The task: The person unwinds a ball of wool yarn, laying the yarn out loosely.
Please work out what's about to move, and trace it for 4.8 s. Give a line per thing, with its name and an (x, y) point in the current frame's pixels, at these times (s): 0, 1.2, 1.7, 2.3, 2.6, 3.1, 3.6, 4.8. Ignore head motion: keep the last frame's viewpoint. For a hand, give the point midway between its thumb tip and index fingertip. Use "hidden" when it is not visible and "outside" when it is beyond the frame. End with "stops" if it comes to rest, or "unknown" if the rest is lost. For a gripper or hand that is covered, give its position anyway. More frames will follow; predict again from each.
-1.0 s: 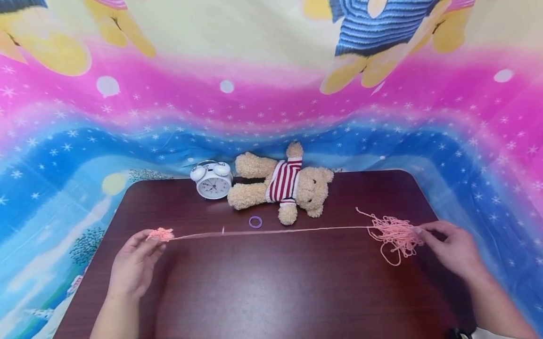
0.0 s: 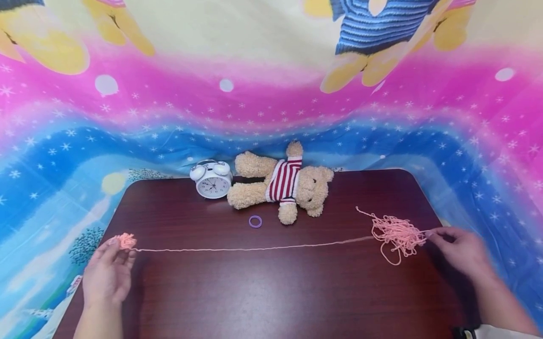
pink wool yarn: (126, 242) (161, 238) (176, 233) (192, 229) (200, 230) (218, 229) (239, 229) (243, 229)
left hand: (116, 238) (152, 234) (165, 233) (181, 229) (189, 230) (209, 229) (230, 230) (234, 229)
right hand: (423, 232) (418, 235) (393, 224) (356, 220) (338, 222) (306, 228) (279, 234) (268, 241)

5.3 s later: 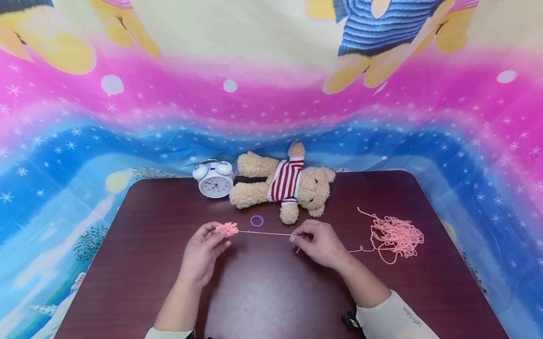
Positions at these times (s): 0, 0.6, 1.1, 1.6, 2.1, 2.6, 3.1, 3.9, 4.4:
pink wool yarn: (227, 229) (211, 227) (197, 229) (194, 230) (192, 231) (189, 231) (180, 233) (135, 234) (158, 233)
left hand: (219, 228) (203, 226) (195, 224) (189, 226) (186, 227) (180, 229) (166, 229) (120, 234) (142, 231)
right hand: (287, 237) (307, 235) (323, 237) (346, 240) (373, 238) (398, 235) (411, 232) (430, 229) (421, 233)

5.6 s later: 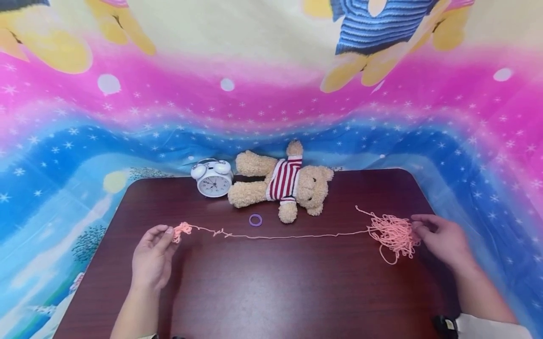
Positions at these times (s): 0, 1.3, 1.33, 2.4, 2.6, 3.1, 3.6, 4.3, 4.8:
pink wool yarn: (182, 230) (227, 224) (229, 224) (253, 226) (255, 226) (251, 227) (239, 224) (221, 225) (207, 228)
left hand: (167, 228) (214, 219) (215, 220) (239, 221) (241, 222) (237, 224) (225, 222) (207, 222) (193, 223)
right hand: (408, 221) (323, 218) (321, 218) (267, 226) (263, 228) (268, 232) (285, 229) (316, 225) (339, 224)

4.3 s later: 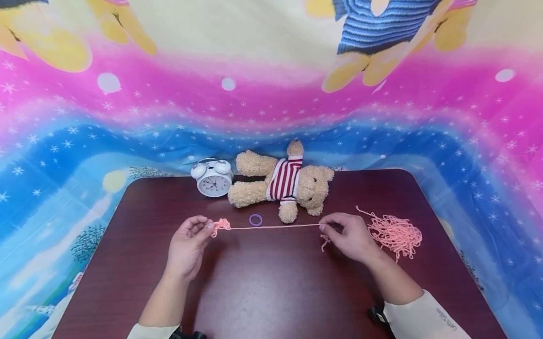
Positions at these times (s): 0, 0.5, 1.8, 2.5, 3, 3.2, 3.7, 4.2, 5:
pink wool yarn: (221, 225) (207, 228) (180, 224) (159, 223) (135, 227) (123, 232) (134, 230) (150, 226) (181, 222)
left hand: (207, 222) (194, 223) (179, 219) (158, 220) (131, 224) (117, 227) (128, 226) (146, 222) (179, 221)
right hand: (316, 225) (340, 225) (378, 232) (413, 230) (430, 231) (432, 232) (421, 234) (426, 233) (383, 214)

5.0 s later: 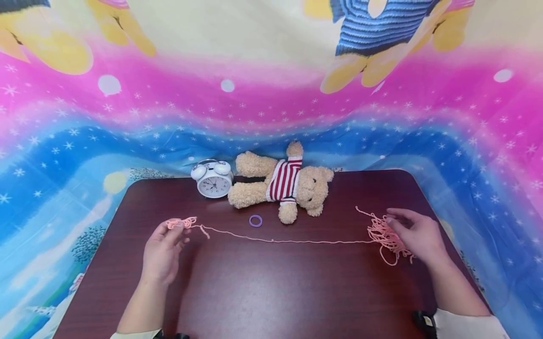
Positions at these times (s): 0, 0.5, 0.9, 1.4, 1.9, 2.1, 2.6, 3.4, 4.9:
pink wool yarn: (181, 223) (197, 221) (215, 219) (236, 220) (252, 222) (258, 223) (256, 221) (239, 222) (207, 221)
left hand: (179, 222) (195, 219) (212, 217) (230, 219) (246, 222) (252, 223) (251, 222) (231, 218) (195, 217)
right hand: (383, 214) (342, 214) (318, 214) (289, 223) (266, 228) (264, 231) (267, 232) (287, 234) (349, 233)

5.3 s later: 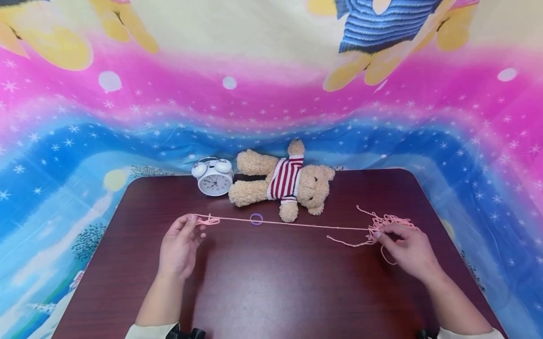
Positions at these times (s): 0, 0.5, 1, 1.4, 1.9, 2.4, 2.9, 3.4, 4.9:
pink wool yarn: (207, 220) (204, 222) (196, 228) (187, 230) (187, 228) (193, 227) (194, 227) (194, 228) (231, 228)
left hand: (192, 216) (190, 217) (186, 218) (181, 218) (180, 218) (185, 219) (185, 219) (186, 219) (222, 220)
right hand: (371, 234) (398, 232) (409, 229) (415, 227) (422, 234) (417, 234) (423, 228) (395, 218) (272, 231)

